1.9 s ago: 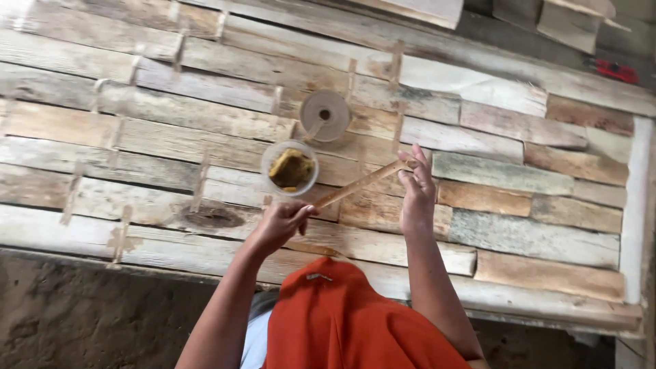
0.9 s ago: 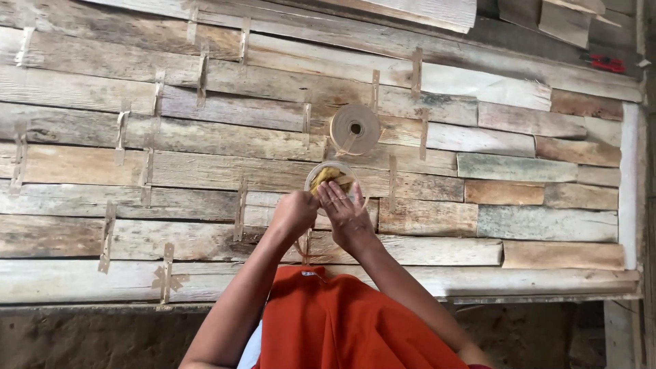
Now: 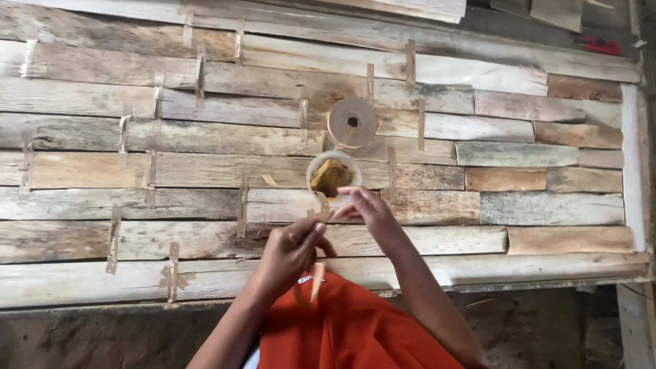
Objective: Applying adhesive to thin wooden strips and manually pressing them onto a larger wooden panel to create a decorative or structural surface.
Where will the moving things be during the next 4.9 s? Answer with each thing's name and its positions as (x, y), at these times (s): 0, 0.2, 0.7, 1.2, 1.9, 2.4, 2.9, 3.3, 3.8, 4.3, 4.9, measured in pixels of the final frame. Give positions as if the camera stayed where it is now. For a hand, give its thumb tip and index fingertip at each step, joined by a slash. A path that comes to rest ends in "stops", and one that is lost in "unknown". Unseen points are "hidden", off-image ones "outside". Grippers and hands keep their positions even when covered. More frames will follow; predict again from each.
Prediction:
brown paper tape strip: (321, 220) (367, 229) (394, 233) (386, 231) (385, 227) (385, 226) (383, 230) (383, 230) (384, 234) (389, 235) (387, 246)
left hand: (323, 227)/(337, 230) (369, 243)/(376, 224) (395, 206)/(394, 202) (385, 188)/(383, 188) (385, 184)/(378, 179) (377, 201)/(390, 191) (385, 197)/(388, 182) (386, 202)/(389, 185) (388, 216)/(388, 185) (389, 219)/(392, 187) (387, 238)/(392, 189)
right hand: (355, 189)/(337, 189) (376, 195)/(378, 174) (394, 250)/(394, 244) (386, 249)/(383, 248) (384, 242)/(383, 243) (384, 241)/(381, 243) (381, 243)/(378, 247) stops

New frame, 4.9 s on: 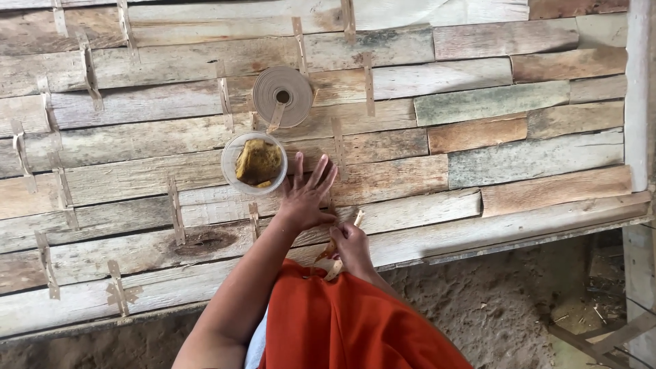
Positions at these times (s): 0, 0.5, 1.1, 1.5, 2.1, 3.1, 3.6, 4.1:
brown paper tape strip: (336, 234) (343, 239) (392, 205) (399, 189) (401, 192) (400, 195) (365, 210) (328, 205)
clear plastic tub with yellow sponge: (254, 163) (254, 163) (254, 163) (254, 163) (254, 163) (254, 163) (254, 163) (309, 166)
left hand: (335, 224)/(336, 170) (333, 222)/(333, 167) (333, 220)/(318, 161) (336, 221)/(318, 160) (335, 222)/(321, 161) (344, 221)/(327, 164) (298, 209)/(307, 197) (283, 189)/(270, 176)
right hand: (330, 229)/(329, 238) (362, 199)/(356, 203) (322, 192)/(351, 175) (322, 166)/(353, 151) (321, 176)/(355, 150) (329, 216)/(352, 197) (289, 186)/(308, 172) (328, 181)/(346, 164)

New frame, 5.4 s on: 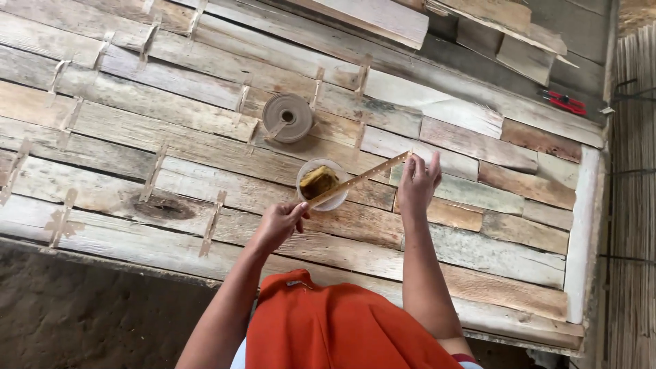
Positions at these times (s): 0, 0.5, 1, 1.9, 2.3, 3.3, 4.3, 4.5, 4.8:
brown paper tape strip: (359, 178) (324, 135) (321, 134) (345, 148) (297, 182) (384, 187) (444, 164) (442, 146) (431, 142)
left hand: (305, 205)/(310, 217) (302, 173)/(305, 184) (303, 170)/(309, 176) (310, 196)/(313, 210) (321, 196)/(320, 216) (387, 226)/(385, 230) (450, 131)/(446, 127) (451, 114)/(446, 110) (436, 101)/(434, 94)
right hand: (409, 161)/(411, 158) (329, 196)/(317, 187) (321, 195)/(314, 180) (328, 211)/(310, 186) (324, 211)/(309, 180) (384, 182)/(392, 161) (447, 158)/(443, 157) (440, 141)/(436, 146) (428, 148)/(427, 153)

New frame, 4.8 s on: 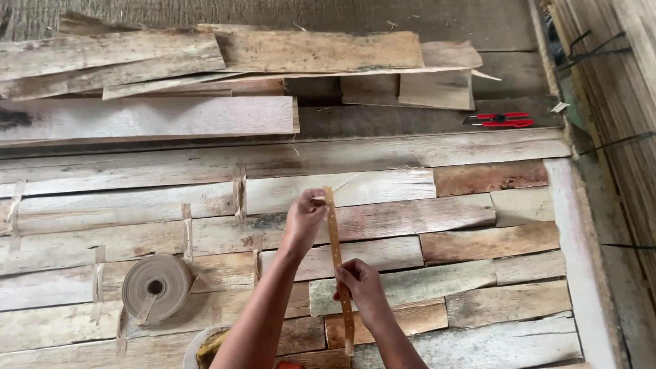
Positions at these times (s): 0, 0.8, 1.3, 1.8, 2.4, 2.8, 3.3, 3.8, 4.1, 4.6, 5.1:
brown paper tape strip: (337, 261) (334, 260) (335, 259) (334, 259) (333, 263) (332, 263) (332, 258) (333, 257) (333, 266) (335, 282) (317, 269)
left hand: (327, 206)/(325, 193) (329, 204)/(325, 202) (330, 202)/(319, 196) (330, 214)/(334, 201) (330, 218)/(333, 199) (332, 225)/(334, 200) (336, 234)/(333, 198) (338, 246)/(333, 199) (338, 247)/(333, 199) (341, 261)/(332, 199) (333, 259)/(333, 202)
right hand: (337, 269)/(337, 276) (333, 272)/(333, 276) (333, 268)/(334, 273) (336, 266)/(334, 272) (331, 268)/(332, 274) (330, 266)/(332, 276) (330, 266)/(331, 275) (330, 265)/(331, 275) (330, 263)/(333, 275) (328, 263)/(331, 273) (314, 269)/(309, 276)

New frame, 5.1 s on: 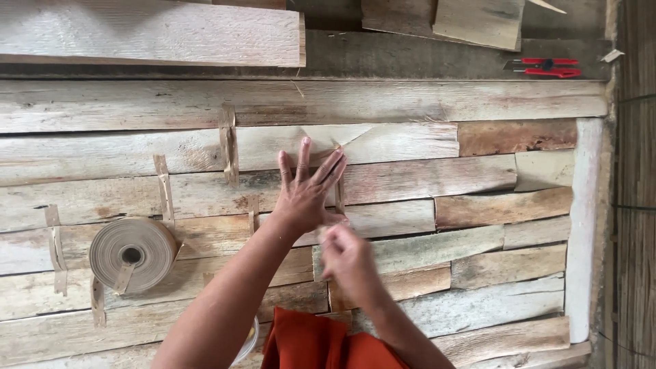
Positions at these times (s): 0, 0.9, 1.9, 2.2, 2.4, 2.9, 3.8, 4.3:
brown paper tape strip: (328, 241) (417, 165) (416, 168) (396, 181) (409, 184) (345, 292) (182, 345) outside
left hand: (342, 225)/(345, 160) (345, 226)/(336, 150) (343, 229)/(342, 152) (355, 224)/(343, 153) (352, 199)/(343, 151) (356, 305)/(354, 299) (177, 354)/(170, 352) outside
right hand: (325, 241)/(319, 248) (331, 152)/(375, 141) (335, 196)/(371, 168) (334, 219)/(368, 190) (334, 229)/(367, 198) (339, 300)/(341, 283) outside/(194, 341) outside/(191, 350)

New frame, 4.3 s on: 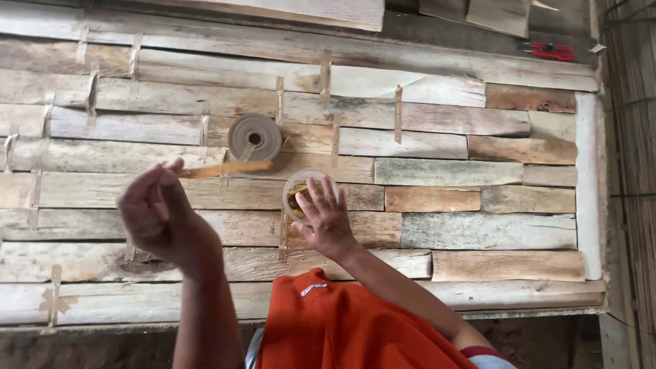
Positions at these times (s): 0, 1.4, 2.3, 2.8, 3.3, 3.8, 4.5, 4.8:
brown paper tape strip: (220, 169) (378, 187) (378, 188) (379, 191) (379, 192) (378, 197) (382, 207) (381, 211)
left hand: (167, 176)/(159, 173) (378, 149)/(380, 147) (371, 150)/(378, 152) (382, 163)/(383, 148) (381, 171)/(383, 151) (381, 177)/(383, 151) (382, 191)/(383, 150) (380, 192)/(384, 150)
right hand: (294, 226)/(298, 195) (377, 186)/(372, 191) (378, 184)/(373, 190) (376, 182)/(372, 190) (371, 181)/(371, 192) (369, 182)/(368, 193) (374, 193)/(374, 201) (376, 193)/(376, 200)

